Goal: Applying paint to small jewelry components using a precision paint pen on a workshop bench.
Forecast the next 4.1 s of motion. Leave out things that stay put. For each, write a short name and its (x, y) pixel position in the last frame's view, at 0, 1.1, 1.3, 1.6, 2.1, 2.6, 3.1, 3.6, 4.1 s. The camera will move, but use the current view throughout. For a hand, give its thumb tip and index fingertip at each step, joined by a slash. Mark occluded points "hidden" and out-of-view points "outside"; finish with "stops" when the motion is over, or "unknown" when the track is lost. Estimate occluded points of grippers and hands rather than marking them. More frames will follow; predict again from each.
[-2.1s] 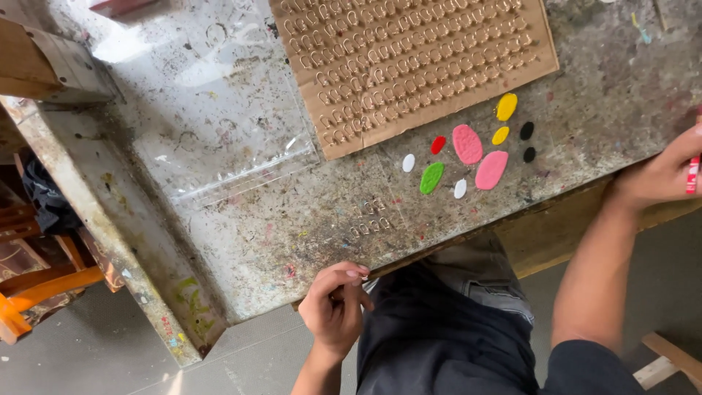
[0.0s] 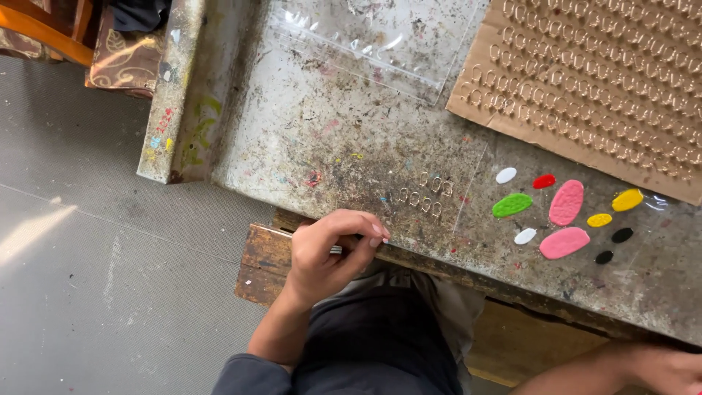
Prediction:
red paint pen: hidden outside (699, 329) (674, 310) (670, 311) outside (529, 324) (507, 319) (503, 318)
small gold earring: (384, 240) (418, 278) (435, 279) (435, 276) (435, 276) (434, 269) stops
left hand: (377, 234)/(375, 233) (415, 272)/(410, 274) (430, 270)/(428, 272) (429, 268)/(427, 268) (430, 269)/(424, 268) (425, 261)/(423, 261) (428, 265)/(432, 260) stops
right hand: outside/(691, 357) (673, 307)/(687, 313) (646, 287)/(663, 288) (627, 272)/(631, 273) (621, 269)/(624, 273) (640, 292)/(654, 300) (473, 288)/(485, 295) (461, 283)/(468, 289) (457, 283)/(464, 287)

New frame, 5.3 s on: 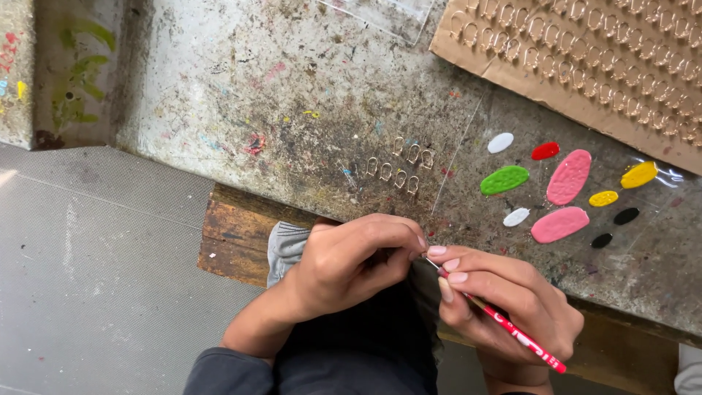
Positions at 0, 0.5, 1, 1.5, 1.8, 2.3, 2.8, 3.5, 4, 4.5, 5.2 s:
red paint pen: (498, 318) (495, 316) (494, 314) (495, 315) (494, 315) (507, 331) (670, 369) outside outside (678, 227) (645, 192)
small gold earring: (423, 255) (422, 255) (422, 253) (422, 254) (422, 254) (425, 254) (424, 252) (388, 240) (419, 247) (425, 248) (427, 249)
left hand: (411, 247)/(417, 247) (411, 247)/(416, 246) (411, 247)/(415, 245) (411, 248)/(415, 245) (410, 249)/(415, 245) (412, 247)/(416, 243) (414, 242)/(415, 243) (389, 231)/(376, 242) (415, 246)/(407, 244) (416, 245)/(404, 249) (416, 247)/(399, 252)
right hand: (445, 279)/(454, 280) (446, 279)/(452, 280) (446, 278)/(452, 278) (445, 280)/(453, 280) (446, 279)/(452, 280) (451, 295)/(467, 293) (653, 324)/(672, 343) outside outside (619, 189)/(640, 191) (590, 157)/(608, 158)

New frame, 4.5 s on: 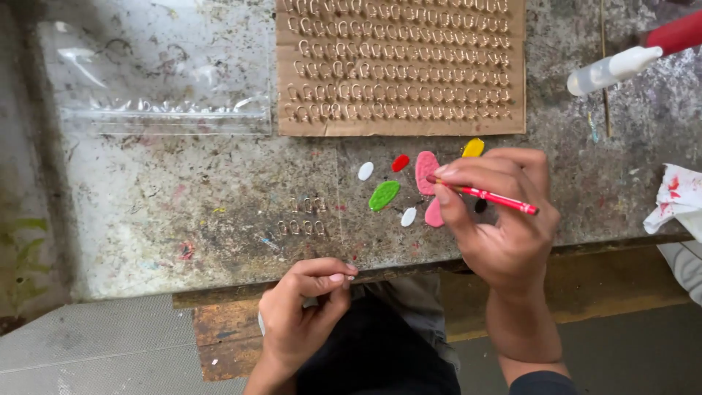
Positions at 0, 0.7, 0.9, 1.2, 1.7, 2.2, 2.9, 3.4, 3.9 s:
red paint pen: (480, 193) (451, 179) (476, 190) (421, 290) (409, 294) (406, 295) stops
right hand: (438, 183)/(448, 179) (412, 169)/(420, 166) (431, 177)/(442, 179) (376, 277)/(384, 279) (368, 281)/(374, 281) (366, 282)/(374, 282) stops

